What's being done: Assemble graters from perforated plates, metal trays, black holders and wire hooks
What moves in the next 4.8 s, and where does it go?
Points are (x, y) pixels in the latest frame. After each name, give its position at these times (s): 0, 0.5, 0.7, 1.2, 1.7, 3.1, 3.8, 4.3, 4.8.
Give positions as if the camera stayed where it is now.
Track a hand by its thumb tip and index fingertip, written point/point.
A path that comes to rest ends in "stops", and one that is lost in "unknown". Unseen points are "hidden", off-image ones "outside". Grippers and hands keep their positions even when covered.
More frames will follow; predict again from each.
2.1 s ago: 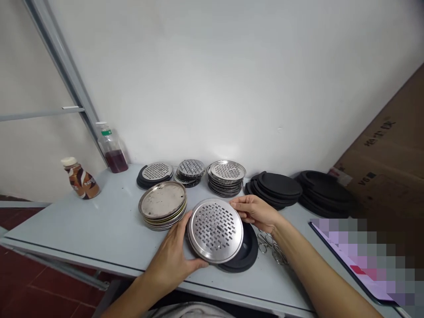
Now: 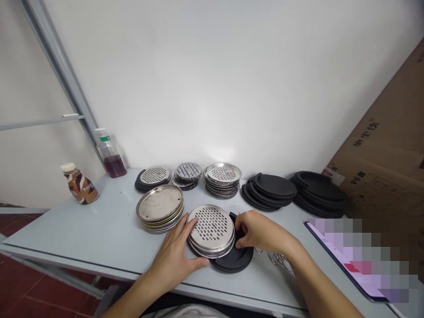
left hand: (201, 258)/(196, 218) (197, 255)/(196, 220) (197, 257)/(196, 221) (207, 225)/(202, 205) (205, 223)/(202, 207) (203, 260)/(205, 225) (202, 262)/(207, 230) (202, 260)/(208, 229) (203, 257)/(206, 230)
right hand: (241, 246)/(239, 236) (237, 256)/(238, 232) (238, 257)/(238, 232) (237, 254)/(239, 234) (236, 252)/(224, 214) (226, 257)/(225, 218) (249, 274)/(231, 241) unknown

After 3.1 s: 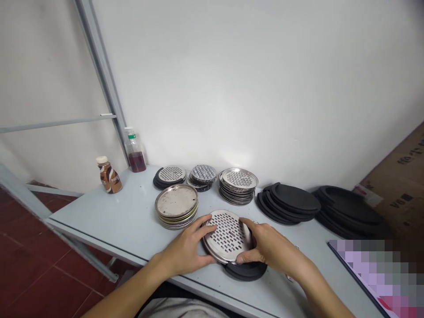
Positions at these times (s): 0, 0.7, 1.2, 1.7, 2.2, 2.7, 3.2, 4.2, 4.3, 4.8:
round black holder: (246, 256) (248, 253) (248, 253) (248, 253) (247, 252) (239, 245) (232, 241) (240, 224) (236, 225) (233, 241)
left hand: (214, 262)/(218, 228) (213, 264)/(220, 233) (213, 261)/(221, 232) (214, 259)/(219, 232) (210, 247)/(215, 229) (214, 261)/(219, 232) (216, 270)/(221, 229) (214, 255)/(207, 209) (214, 257)/(209, 209) (212, 254)/(215, 221)
right hand: (238, 263)/(238, 224) (265, 283)/(246, 247) unknown

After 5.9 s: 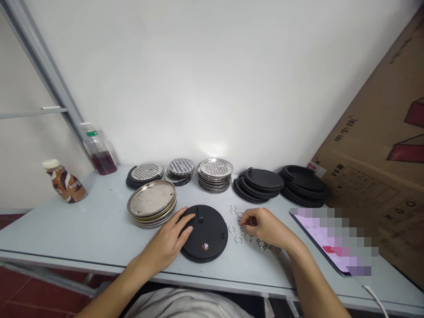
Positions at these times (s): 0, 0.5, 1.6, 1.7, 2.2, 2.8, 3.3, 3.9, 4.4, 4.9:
small wire hook: (231, 230) (231, 230) hidden hidden (200, 223) (200, 222) (206, 219) (198, 217) (196, 215) (199, 213)
small wire hook: (233, 210) (233, 210) (233, 210) (233, 210) (233, 210) (234, 211) (230, 208) (200, 217) (199, 216) (204, 212)
left hand: (189, 228)/(195, 214) (189, 227)/(195, 216) (233, 236)/(235, 230) (233, 234)/(235, 231) (200, 221)/(200, 223) (199, 223)/(202, 225) (199, 224)/(207, 222) (197, 217)/(199, 221) (195, 214)/(196, 219) (198, 218)/(200, 208)
right hand: (249, 226)/(244, 227) (247, 222)/(245, 223) (250, 231)/(244, 223) (250, 231)/(244, 223) (249, 229)/(245, 227) (246, 223)/(238, 221) (234, 210)/(228, 210) (201, 218)/(197, 219) (205, 220)/(194, 213) (207, 213)/(200, 215)

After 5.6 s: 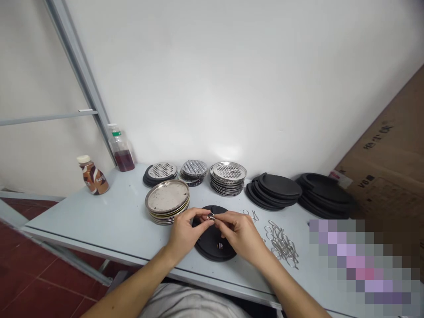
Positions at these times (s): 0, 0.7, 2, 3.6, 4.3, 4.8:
left hand: (211, 220)/(210, 214) (212, 221)/(209, 216) (213, 222)/(216, 215) (206, 214)/(209, 210) (210, 217)/(210, 224) (210, 217)/(210, 223)
right hand: (218, 221)/(211, 225) (217, 223)/(212, 222) (219, 220)/(219, 224) (218, 217)/(218, 220) (246, 314)/(236, 286) unknown

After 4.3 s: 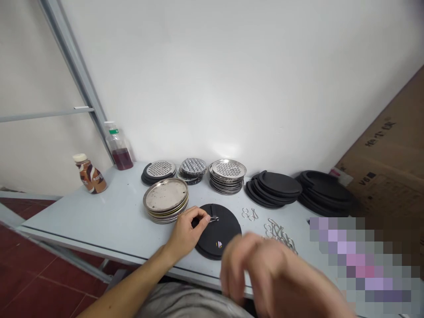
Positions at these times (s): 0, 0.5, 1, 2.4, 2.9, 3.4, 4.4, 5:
left hand: (208, 216)/(208, 223) (208, 216)/(208, 223) (207, 213)/(208, 219) (209, 218)/(211, 209) (211, 223)/(218, 215) (207, 219)/(216, 211) (207, 216)/(209, 218) (210, 230)/(210, 233)

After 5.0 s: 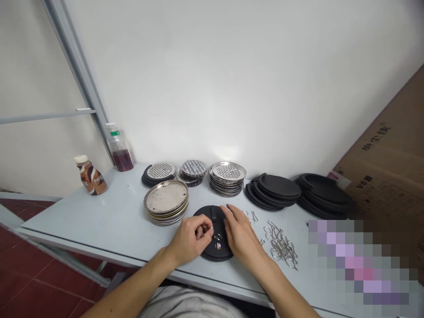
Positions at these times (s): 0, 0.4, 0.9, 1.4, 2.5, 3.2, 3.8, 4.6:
round black holder: (215, 233) (217, 251) (219, 256) (218, 254) stops
left hand: (211, 232)/(211, 235) (212, 229)/(211, 232) (214, 223)/(215, 226) (217, 218)/(218, 222) (212, 218)/(217, 219) (210, 219)/(217, 220) (210, 220)/(217, 222) (218, 247)/(218, 219)
right hand: (229, 221)/(221, 209) (228, 220)/(226, 219) (218, 228)/(210, 223) (227, 222)/(220, 222) (226, 223)/(215, 220) (226, 224)/(215, 222) (226, 226)/(215, 225) (228, 224)/(220, 216)

